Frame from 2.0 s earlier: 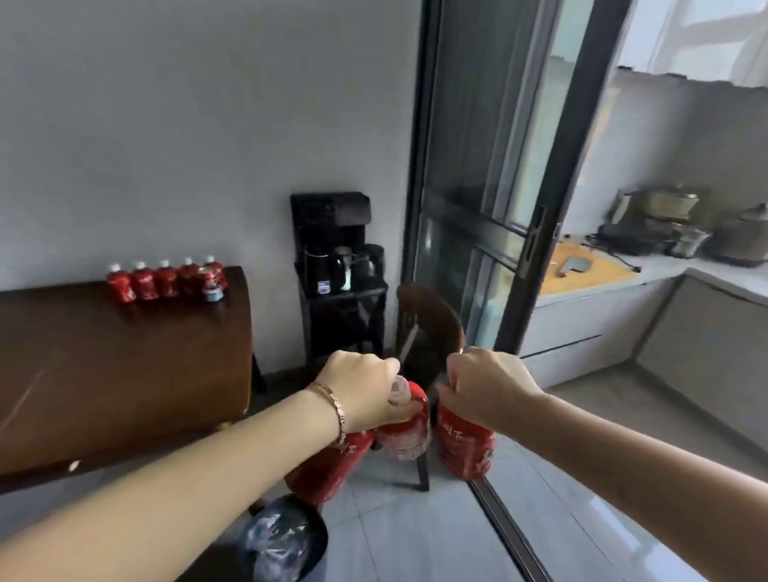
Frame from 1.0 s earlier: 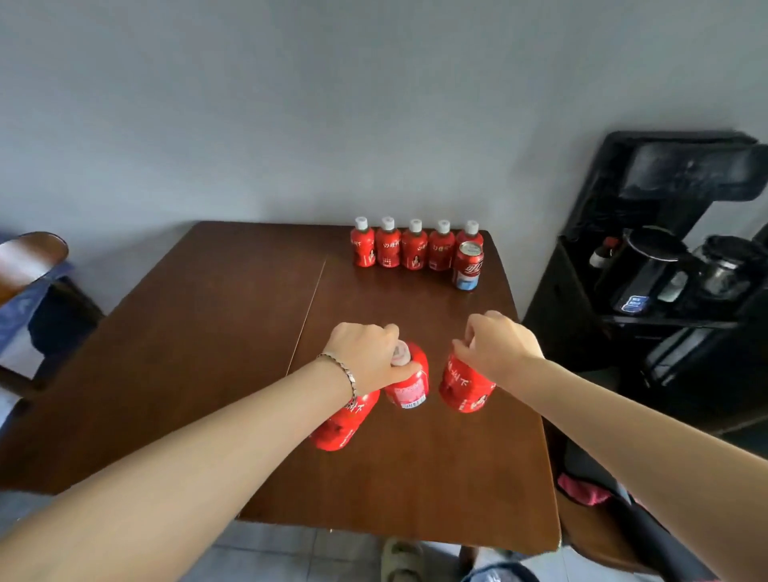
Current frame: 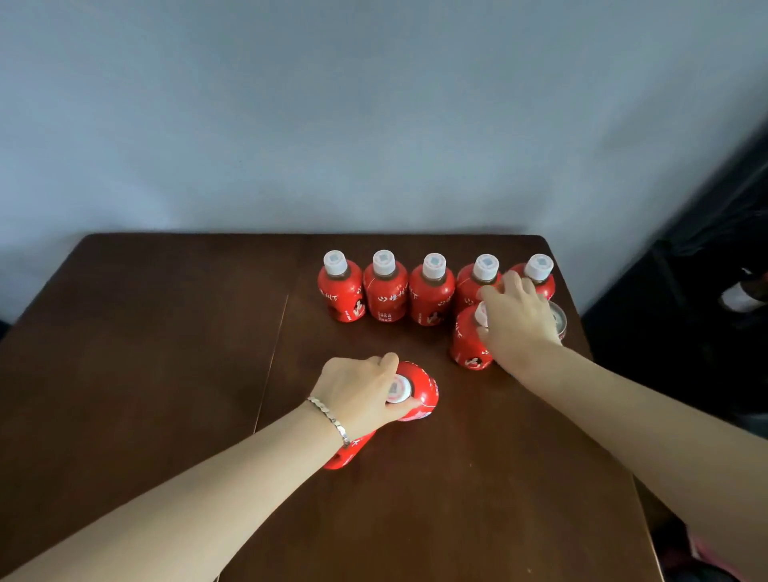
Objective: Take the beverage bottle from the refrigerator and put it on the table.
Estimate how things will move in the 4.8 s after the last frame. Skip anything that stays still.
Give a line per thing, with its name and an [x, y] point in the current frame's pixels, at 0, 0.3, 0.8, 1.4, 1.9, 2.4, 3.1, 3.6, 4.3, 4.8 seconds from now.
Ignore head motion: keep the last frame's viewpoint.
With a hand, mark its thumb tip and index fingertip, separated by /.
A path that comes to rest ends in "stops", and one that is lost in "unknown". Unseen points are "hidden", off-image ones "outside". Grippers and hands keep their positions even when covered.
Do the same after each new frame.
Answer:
red juice bottle with white cap: [347, 454] [350, 432] [366, 363] [380, 335] [380, 326] [377, 320] [368, 332] [368, 332] hidden hidden
red juice bottle with white cap: [414, 391] [406, 383] [408, 337] [419, 334] [423, 330] [423, 330] [423, 330] [423, 330] hidden hidden
left hand: [420, 387]/[396, 350] [424, 385]/[393, 369] [389, 352]/[363, 300] [404, 323]/[365, 308] [411, 318]/[357, 303] [408, 293]/[376, 322] [449, 426]/[426, 396] unknown
right hand: [479, 317]/[480, 289] [393, 411]/[395, 346] [401, 371]/[413, 303] [444, 354]/[420, 297] [497, 343]/[561, 339] [533, 322]/[530, 345] [502, 438]/[505, 449] unknown

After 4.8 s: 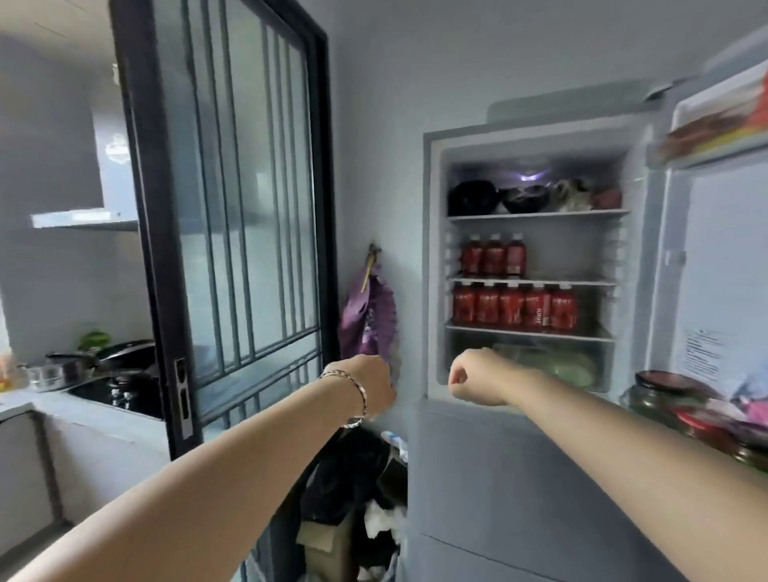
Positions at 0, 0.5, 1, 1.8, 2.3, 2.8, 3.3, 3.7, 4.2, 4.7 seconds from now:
red juice bottle with white cap: [472, 256] [472, 256] [472, 256] [482, 266] [488, 262] [492, 260] [498, 258] [444, 315] [263, 482] hidden
red juice bottle with white cap: [493, 256] [493, 256] [493, 256] [504, 256] [508, 256] [510, 253] [520, 251] [489, 297] [301, 430] hidden
red juice bottle with white cap: [516, 256] [516, 256] [516, 256] [527, 261] [535, 260] [538, 264] [552, 267] [528, 304] [368, 417] outside
left hand: [391, 383]/[379, 385] [476, 312]/[470, 317] [500, 262]/[499, 264] [493, 243]/[491, 230] [500, 243]/[495, 240] [500, 259]/[497, 243] [513, 249]/[501, 233] [467, 288]/[443, 289] [290, 421]/[254, 434] unknown
right hand: [456, 387]/[456, 395] [517, 315]/[513, 322] [528, 265]/[528, 262] [498, 239]/[506, 235] [507, 240]/[515, 237] [504, 246]/[512, 239] [525, 247]/[532, 237] [475, 273]/[479, 268] [290, 394]/[291, 381] unknown

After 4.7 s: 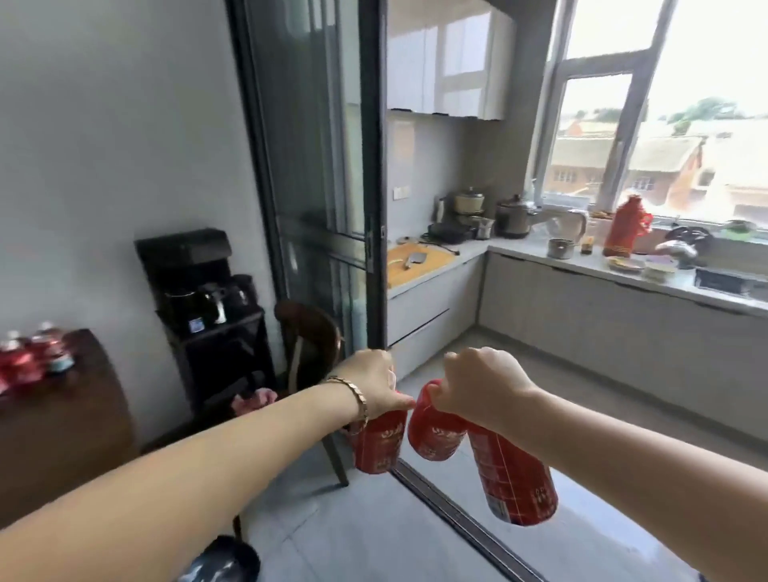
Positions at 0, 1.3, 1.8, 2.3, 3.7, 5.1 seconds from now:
red juice bottle with white cap: [379, 439] outside outside outside outside outside
red juice bottle with white cap: [436, 424] outside outside outside outside outside
red juice bottle with white cap: [511, 473] outside outside outside outside outside
left hand: [421, 399]/[390, 388] outside outside outside outside outside
right hand: [426, 373]/[447, 363] outside outside outside outside outside

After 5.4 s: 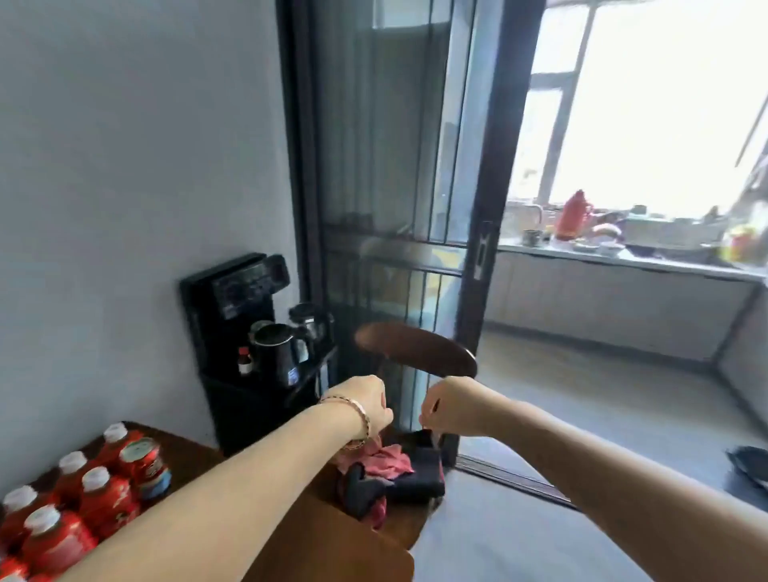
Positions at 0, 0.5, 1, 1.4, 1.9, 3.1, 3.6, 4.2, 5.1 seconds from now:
left hand: [388, 405]/[383, 408] outside unknown
right hand: [420, 416]/[424, 422] outside unknown

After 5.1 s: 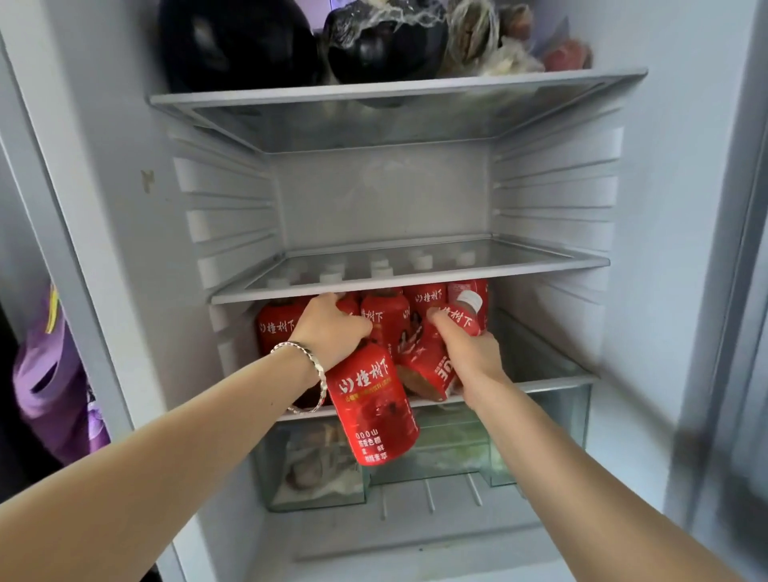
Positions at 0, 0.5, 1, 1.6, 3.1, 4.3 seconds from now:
red juice bottle with white cap: [371, 402] [314, 484] [276, 502] [269, 504] hidden hidden
red juice bottle with white cap: [437, 348] [390, 397] [367, 421] [362, 419] hidden hidden
red juice bottle with white cap: [384, 318] [384, 318] [386, 327] [442, 333] hidden hidden
left hand: [363, 329]/[353, 295] [412, 397]/[386, 345] [372, 366]/[330, 370] [370, 374]/[331, 370] unknown
right hand: [425, 309]/[448, 325] [364, 438]/[368, 343] [377, 316]/[423, 292] [439, 296]/[469, 315] unknown

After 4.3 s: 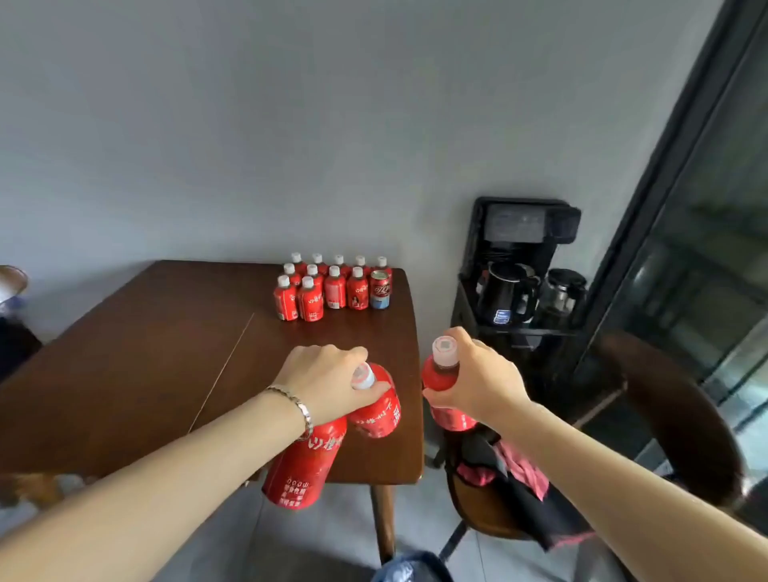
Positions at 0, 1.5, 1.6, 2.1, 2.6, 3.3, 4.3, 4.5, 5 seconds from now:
red juice bottle with white cap: [304, 462] [279, 291] [283, 289] [334, 281] [352, 288] [354, 289] [311, 269] hidden hidden
red juice bottle with white cap: [374, 402] [310, 298] [313, 296] [366, 301] [373, 299] [374, 297] [350, 290] [350, 290] hidden
red juice bottle with white cap: [448, 386] [328, 300] [325, 298] [325, 298] [325, 298] [325, 298] [325, 298] hidden hidden
left hand: [395, 375]/[362, 367] [315, 306]/[308, 310] [319, 305]/[310, 309] [360, 301]/[352, 294] [344, 322]/[353, 303] [344, 323]/[356, 306] [400, 318]/[406, 325] [480, 396]/[486, 401] unknown
right hand: [420, 389]/[440, 340] [316, 302]/[336, 300] [324, 317]/[339, 304] [355, 316]/[372, 300] [362, 312]/[385, 293] [365, 308]/[384, 292] [415, 352]/[424, 360] [498, 471]/[520, 474] unknown

